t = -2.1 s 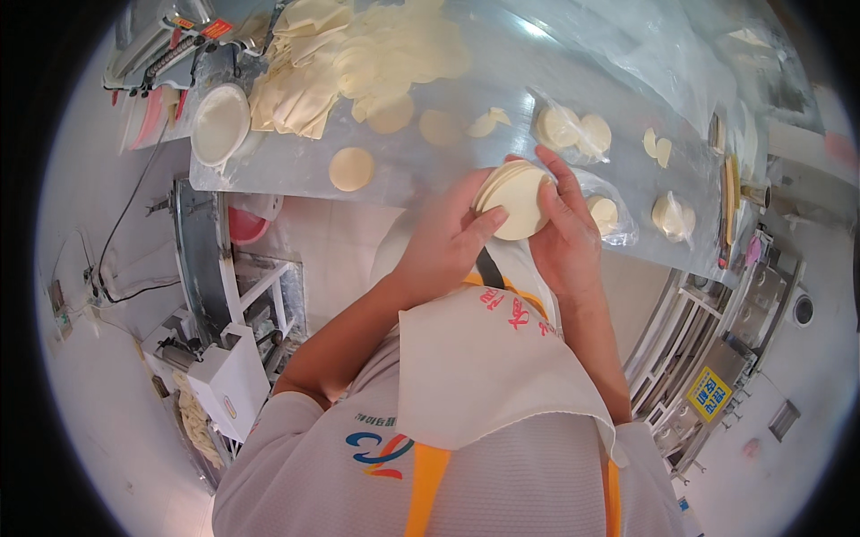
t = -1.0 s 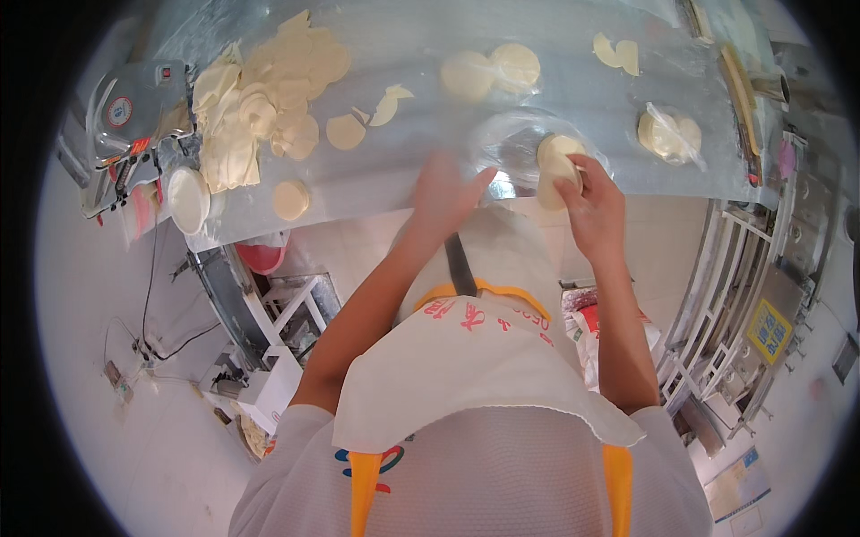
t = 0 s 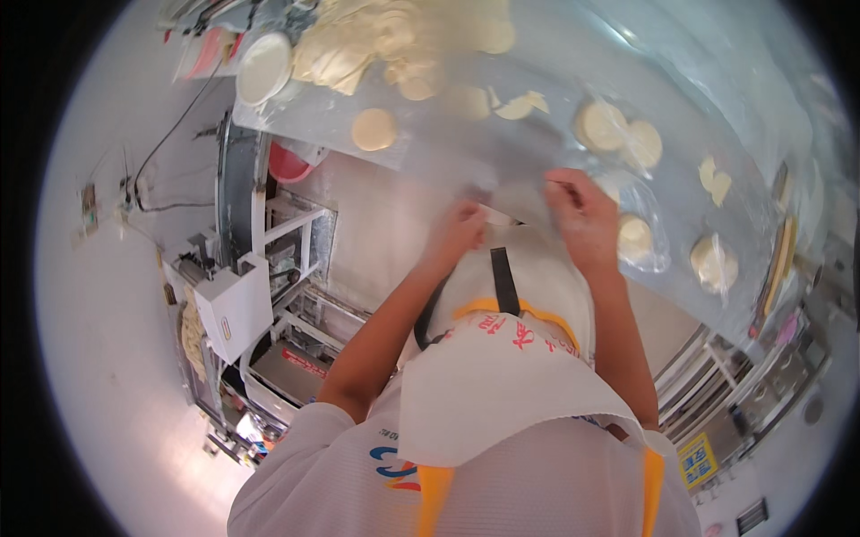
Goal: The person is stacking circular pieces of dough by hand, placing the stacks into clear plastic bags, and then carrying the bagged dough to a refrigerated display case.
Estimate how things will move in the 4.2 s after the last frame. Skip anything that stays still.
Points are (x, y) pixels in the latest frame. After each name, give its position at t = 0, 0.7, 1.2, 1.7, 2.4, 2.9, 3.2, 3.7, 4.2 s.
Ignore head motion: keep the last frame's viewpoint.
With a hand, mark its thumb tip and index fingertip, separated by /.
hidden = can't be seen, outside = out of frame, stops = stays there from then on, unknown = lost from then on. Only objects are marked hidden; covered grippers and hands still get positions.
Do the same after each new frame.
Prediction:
stack of round dough wrappers: (374, 129) (365, 130) (359, 130) (457, 74) (441, 152) (418, 192) (418, 207) (419, 207) (411, 214)
left hand: (486, 215)/(483, 218) (384, 148)/(370, 136) (374, 159)/(366, 151) (370, 176)/(375, 175) (449, 131)/(489, 122) (458, 208)/(484, 152) (451, 218)/(479, 162) (456, 221)/(479, 174) (457, 224)/(480, 186)
right hand: (551, 185)/(548, 178) (391, 125)/(386, 111) (376, 141)/(378, 128) (477, 73)/(489, 70) (483, 145)/(495, 124) (505, 219)/(500, 202) (499, 249)/(499, 234) (496, 213)/(498, 199) (469, 231)/(477, 205)

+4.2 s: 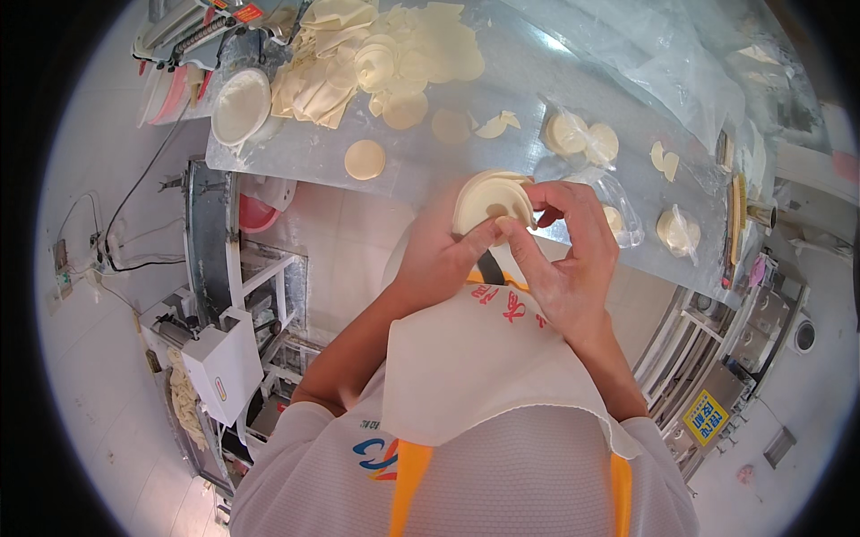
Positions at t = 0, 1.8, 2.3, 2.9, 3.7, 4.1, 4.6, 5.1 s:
stack of round dough wrappers: (493, 205) (475, 199) (541, 159) (600, 207) (557, 197) (575, 197) stops
stack of round dough wrappers: (364, 160) (364, 160) (364, 160) (364, 160) (364, 160) (364, 160) (364, 170) (332, 180)
clear plastic bag of dough wrappers: (615, 215) (615, 215) (615, 215) (615, 215) (577, 208) (596, 211) stops
left hand: (509, 217)/(511, 188) (448, 184)/(454, 170) (469, 164)/(480, 173) (596, 205)/(590, 206) (557, 206)/(550, 216) (379, 224)/(380, 228) (362, 197)/(373, 195) (336, 191)/(338, 182)
right hand: (517, 222)/(526, 198) (501, 207)/(494, 189) (552, 159)/(553, 156) (613, 207)/(610, 199) (577, 189)/(577, 182) (508, 177)/(506, 170) (379, 163)/(379, 149) (359, 157)/(357, 155)

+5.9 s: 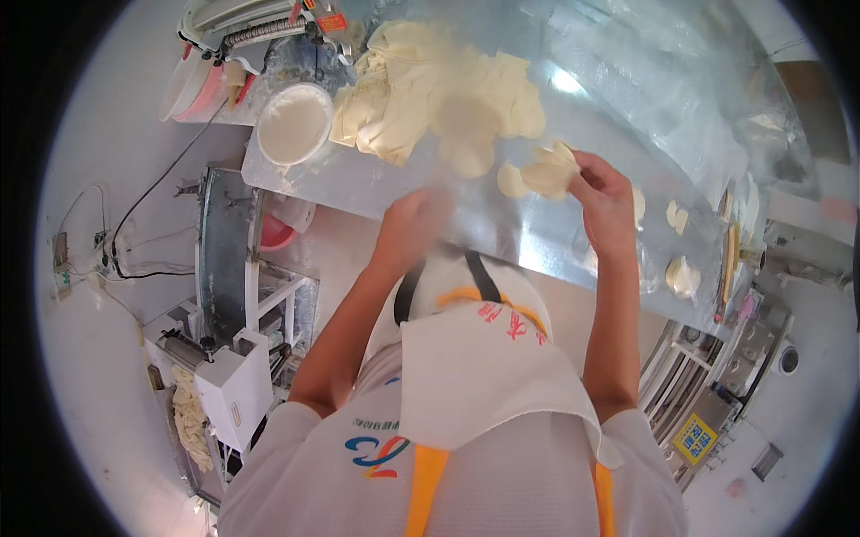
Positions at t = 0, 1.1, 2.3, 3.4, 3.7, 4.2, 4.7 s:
stack of round dough wrappers: (551, 172) (543, 216) (555, 238) (530, 234) (532, 229) (523, 227) (518, 246)
left hand: (451, 207)/(449, 206) (544, 218)/(542, 206) (553, 244)/(541, 236) (520, 241)/(526, 223) (522, 239)/(526, 223) (501, 239)/(502, 212) (505, 257)/(500, 229)
right hand: (565, 172)/(560, 159) (564, 216)/(538, 208) (570, 235)/(560, 212) (541, 230)/(544, 218) (551, 231)/(541, 211) (539, 239)/(556, 217) (541, 253)/(556, 242)

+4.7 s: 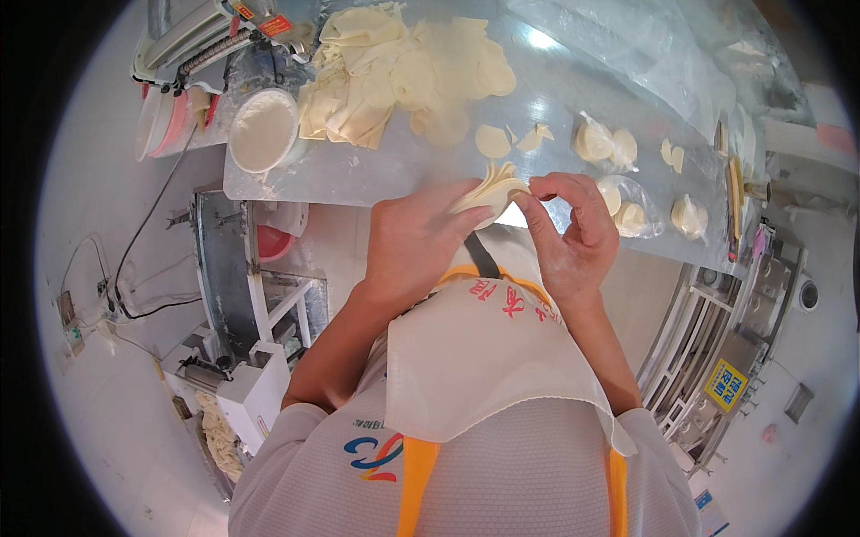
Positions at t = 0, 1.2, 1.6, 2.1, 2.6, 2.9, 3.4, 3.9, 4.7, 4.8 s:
stack of round dough wrappers: (489, 197) (500, 225) (499, 228) (503, 232) (495, 235) (502, 245) (497, 225) (508, 220) (469, 222) (469, 225)
single round dough wrapper: hidden hidden hidden hidden (519, 260) (561, 188) (510, 122) stops
left hand: (482, 213)/(473, 186) (475, 238)/(483, 211) (476, 240)/(485, 212) (481, 242)/(491, 216) (505, 253)/(497, 214) (505, 256)/(501, 224) (484, 230)/(477, 201) (500, 245)/(504, 214) (457, 224)/(462, 202) (457, 227)/(462, 205)
right hand: (522, 203)/(534, 188) (517, 234)/(522, 188) (515, 233)/(519, 192) (517, 237)/(517, 198) (530, 257)/(531, 247) (575, 175)/(592, 151) (519, 218)/(521, 201) (531, 197)/(533, 186) (541, 164)/(549, 143) (539, 168)/(545, 148)

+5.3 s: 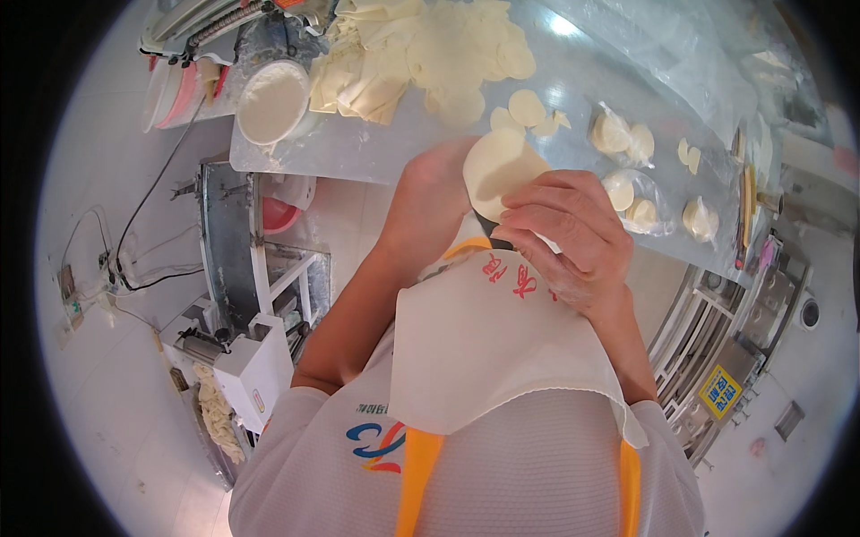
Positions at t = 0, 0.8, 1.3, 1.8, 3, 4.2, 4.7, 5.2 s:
stack of round dough wrappers: (504, 175) (477, 144) (442, 160) (531, 205) (611, 189) hidden (632, 196) (663, 202)
clear plastic bag of dough wrappers: (637, 205) (637, 205) (637, 205) (637, 205) (658, 209) (640, 207) (654, 209) (686, 214)
left hand: (491, 184)/(495, 148) (443, 140)/(443, 142) (428, 135)/(437, 138) (523, 193)/(522, 193) (602, 178)/(602, 178) (589, 161)/(591, 162) (623, 195)/(616, 193) (647, 204)/(646, 201)
right hand: (505, 233)/(514, 217) (533, 117)/(511, 112) (511, 120)/(452, 138) (547, 209)/(544, 196) (613, 192)/(621, 177) (595, 198)/(601, 184) (651, 242)/(653, 243) (694, 241)/(693, 238)

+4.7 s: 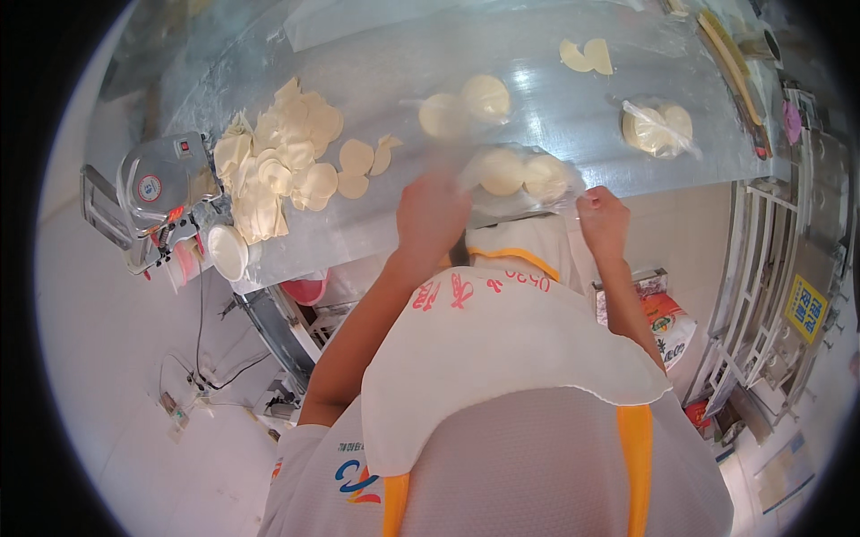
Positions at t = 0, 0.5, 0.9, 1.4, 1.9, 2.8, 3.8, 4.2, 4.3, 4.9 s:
clear plastic bag of dough wrappers: (524, 176) (528, 176) (528, 178) (529, 183) (525, 189) (522, 179) (542, 183) (651, 251) (679, 275) (741, 355)
clear plastic bag of dough wrappers: (465, 107) (465, 107) (465, 107) (465, 107) (465, 107) (465, 107) (475, 109) (559, 161) (612, 184) (776, 288)
left hand: (461, 192)/(450, 195) (475, 194)/(477, 189) (521, 170)/(529, 167) (525, 159)/(529, 151) (510, 164)/(516, 154) (472, 156)/(469, 151) (464, 102)/(462, 100) (554, 145)/(544, 144) (606, 167)/(600, 165) (785, 281)/(785, 277)
right hand: (579, 198)/(588, 196) (594, 191)/(595, 184) (548, 158)/(538, 147) (534, 155)/(526, 155) (523, 176)/(522, 174) (551, 203)/(552, 183) (575, 216)/(574, 200) (648, 284)/(656, 274) (665, 300)/(672, 290) (729, 359)/(731, 360)

